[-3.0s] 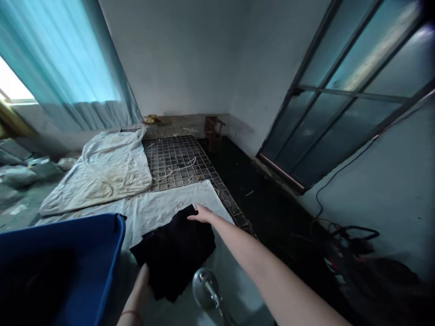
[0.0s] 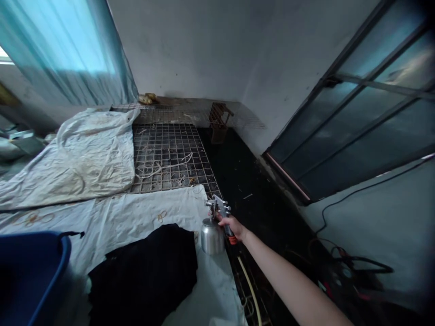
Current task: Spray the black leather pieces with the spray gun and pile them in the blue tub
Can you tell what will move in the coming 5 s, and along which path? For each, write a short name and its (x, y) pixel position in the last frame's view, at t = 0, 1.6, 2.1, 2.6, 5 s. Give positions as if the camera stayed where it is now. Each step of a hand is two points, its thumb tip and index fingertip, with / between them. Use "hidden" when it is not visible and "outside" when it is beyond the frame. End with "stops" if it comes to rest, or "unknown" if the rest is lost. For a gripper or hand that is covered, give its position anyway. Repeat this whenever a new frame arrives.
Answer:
metal spray gun: (216, 228) (222, 276) (222, 276) (225, 274) hidden
black leather piece: hidden (137, 279) (120, 287) (109, 295) hidden
right hand: (220, 223)/(212, 218) (236, 302)/(226, 288) (232, 295)/(228, 288) (232, 289)/(230, 286) unknown

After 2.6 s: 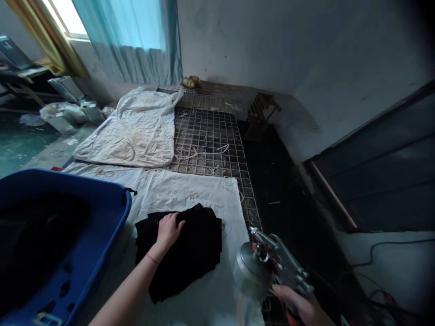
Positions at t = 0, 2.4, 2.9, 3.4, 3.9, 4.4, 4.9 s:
metal spray gun: (262, 265) hidden (251, 268) (253, 269) (254, 269) (255, 274) (256, 273)
black leather piece: (180, 244) (32, 263) (85, 222) stops
left hand: (182, 219)/(180, 214) (18, 262)/(30, 253) (99, 240)/(107, 234) (197, 222)/(197, 222) (197, 275)/(202, 276) (193, 283)/(198, 283) (195, 271)/(195, 270)

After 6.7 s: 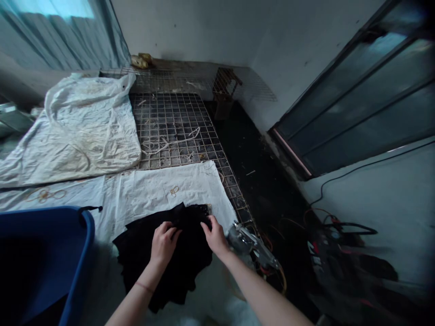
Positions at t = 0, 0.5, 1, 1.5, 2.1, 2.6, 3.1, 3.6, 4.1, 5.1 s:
left hand: (178, 229)/(177, 229) (180, 239)/(179, 238) (175, 233)/(171, 234) (174, 232)/(171, 227) (172, 237)/(172, 231) (173, 234)/(171, 228) (173, 242)/(168, 237) (171, 235)/(167, 225) (171, 239)/(163, 235) (167, 240)/(164, 224)
right hand: (203, 222)/(204, 218) (206, 228)/(205, 220) (201, 223)/(199, 219) (198, 225)/(201, 218) (197, 226)/(200, 220) (198, 226)/(200, 222) (201, 234)/(201, 228) (198, 232)/(199, 227) (197, 233)/(199, 226) (195, 244)/(197, 235)

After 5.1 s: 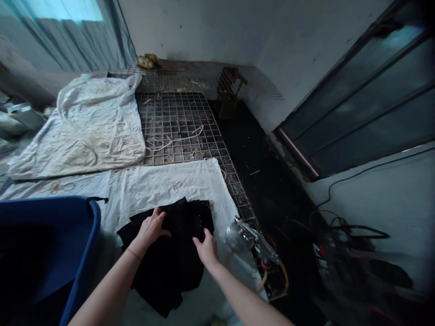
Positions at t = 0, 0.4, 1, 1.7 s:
left hand: (169, 233)/(166, 218) (167, 233)/(165, 225) (166, 236)/(164, 236) (166, 231)/(165, 220)

